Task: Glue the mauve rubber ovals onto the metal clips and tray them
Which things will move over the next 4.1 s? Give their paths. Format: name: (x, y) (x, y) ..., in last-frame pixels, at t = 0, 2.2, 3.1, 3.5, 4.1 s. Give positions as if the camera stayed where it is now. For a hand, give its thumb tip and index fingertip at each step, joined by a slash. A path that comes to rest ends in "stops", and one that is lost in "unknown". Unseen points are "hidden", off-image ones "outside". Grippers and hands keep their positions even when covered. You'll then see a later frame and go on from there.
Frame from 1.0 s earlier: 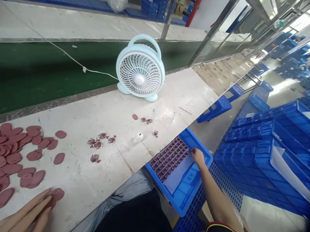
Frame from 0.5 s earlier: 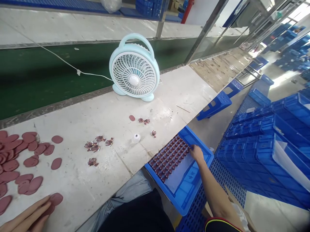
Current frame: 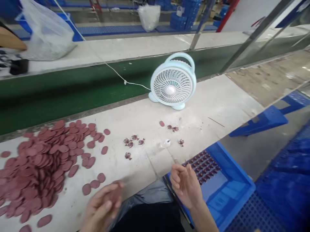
translucent glue bottle: (165, 144) (149, 180) (137, 154) stops
mauve rubber oval: (115, 192) (117, 190) (102, 191) (103, 193) (107, 195)
metal clip with mauve trim: (128, 155) (128, 155) (126, 155) (123, 193) (121, 187)
left hand: (111, 199)/(112, 187) (112, 192)/(120, 181) (98, 193)/(106, 183) (100, 197)/(105, 184) (106, 200)/(106, 198)
right hand: (187, 161)/(174, 165) (144, 175)/(143, 167) (129, 160)/(118, 163) (116, 193)/(108, 189) (112, 198)/(108, 193)

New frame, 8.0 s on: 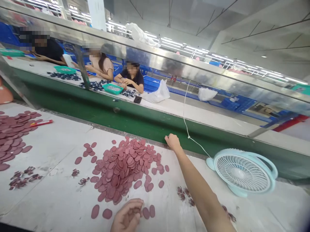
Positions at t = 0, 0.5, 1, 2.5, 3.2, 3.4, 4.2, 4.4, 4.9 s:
translucent glue bottle: (216, 230) (216, 230) (216, 230) outside outside outside (221, 230) stops
mauve rubber oval: (141, 209) (139, 213) (146, 211) outside outside outside outside outside outside
metal clip with mauve trim: (190, 219) (190, 219) (190, 219) (190, 219) (190, 219) (190, 219) (190, 226) (194, 227) outside
bunch of metal clips: (168, 139) (182, 176) (182, 182) stops
left hand: (138, 212)/(141, 206) (138, 215)/(141, 208) (142, 215)/(142, 208) outside outside outside outside/(173, 226) outside/(172, 227) outside
right hand: (165, 140)/(168, 138) (183, 181)/(185, 175) (182, 226)/(182, 206) outside outside outside (193, 225)/outside (194, 226)/(196, 231) outside

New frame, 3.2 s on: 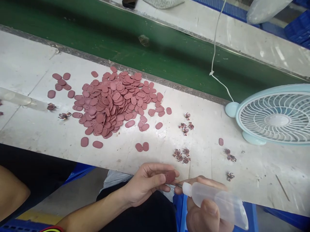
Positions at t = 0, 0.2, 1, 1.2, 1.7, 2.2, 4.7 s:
translucent glue bottle: (215, 202) (213, 202) (219, 167) stops
mauve rubber oval: (170, 176) (170, 176) (163, 169) (161, 170) (171, 181) (173, 182) (222, 219)
mauve rubber oval: (139, 148) (139, 148) (139, 148) (139, 148) (139, 148) (139, 148) (152, 176)
metal clip with mauve trim: (186, 160) (186, 160) (185, 160) (189, 161) (176, 181) (175, 179) (220, 217)
left hand: (167, 177)/(173, 169) (167, 177)/(173, 169) (159, 168)/(164, 162) (157, 169)/(163, 163) (168, 183)/(171, 172) (171, 186)/(169, 190) (162, 175)/(153, 172)
right hand: (208, 194)/(203, 181) (208, 197)/(204, 183) (189, 161)/(190, 166) (189, 162)/(190, 165) (180, 189)/(178, 183) (177, 188)/(175, 182) (229, 220)/(224, 214)

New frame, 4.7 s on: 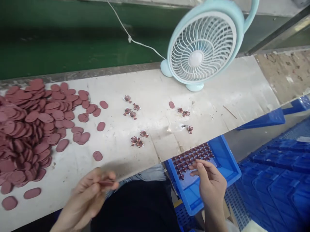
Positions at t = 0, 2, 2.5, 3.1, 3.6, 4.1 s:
translucent glue bottle: (175, 128) hidden (170, 174) (177, 145) (174, 130) (174, 130)
mauve rubber oval: (107, 182) (118, 178) (118, 179) (116, 178) (108, 172) (107, 175)
metal clip with mauve trim: (139, 143) (139, 143) (139, 143) (139, 143) (139, 143) (143, 152)
left hand: (102, 181)/(101, 180) (117, 183)/(126, 166) (117, 183)/(125, 167) (117, 180)/(123, 166) (107, 174)/(113, 163) (108, 177)/(114, 164)

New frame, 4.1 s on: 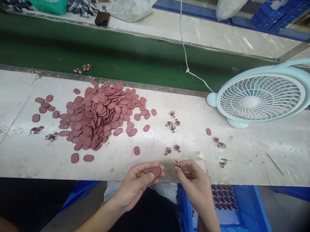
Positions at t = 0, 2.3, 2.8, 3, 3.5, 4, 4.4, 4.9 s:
mauve rubber oval: (156, 171) (197, 227) (194, 223) (193, 222) hidden hidden hidden hidden
mauve rubber oval: (137, 151) hidden hidden hidden (142, 157) (134, 159) (127, 161) (128, 157)
metal clip with mauve trim: (177, 164) (201, 227) (198, 223) (197, 222) hidden hidden hidden hidden
small bunch of metal clips: (83, 69) (83, 69) (83, 69) (83, 69) (83, 69) (148, 74) (165, 83) (170, 111)
right hand: (176, 168)/(177, 166) (196, 225)/(196, 227) unknown

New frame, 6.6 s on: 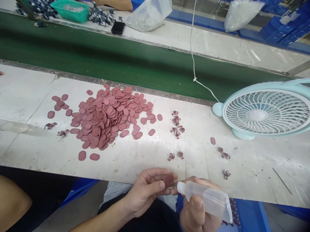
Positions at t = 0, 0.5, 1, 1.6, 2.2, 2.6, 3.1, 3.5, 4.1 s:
translucent glue bottle: (204, 198) (211, 201) (208, 181) (206, 163) stops
mauve rubber oval: (168, 179) (168, 181) (169, 182) (160, 174) (159, 173) (162, 176) (164, 178) stops
metal clip with mauve trim: (180, 155) (180, 155) (180, 155) (180, 155) (187, 159) (186, 175) (182, 185) (171, 179) (170, 176)
left hand: (165, 183)/(169, 172) (166, 184)/(170, 173) (166, 185)/(170, 174) (157, 175)/(161, 167) (157, 174)/(161, 168) (161, 177)/(165, 169) (164, 184)/(165, 172) (164, 187)/(163, 177) (163, 184)/(164, 184)
right hand: (194, 193)/(198, 181) (202, 195)/(199, 181) unknown

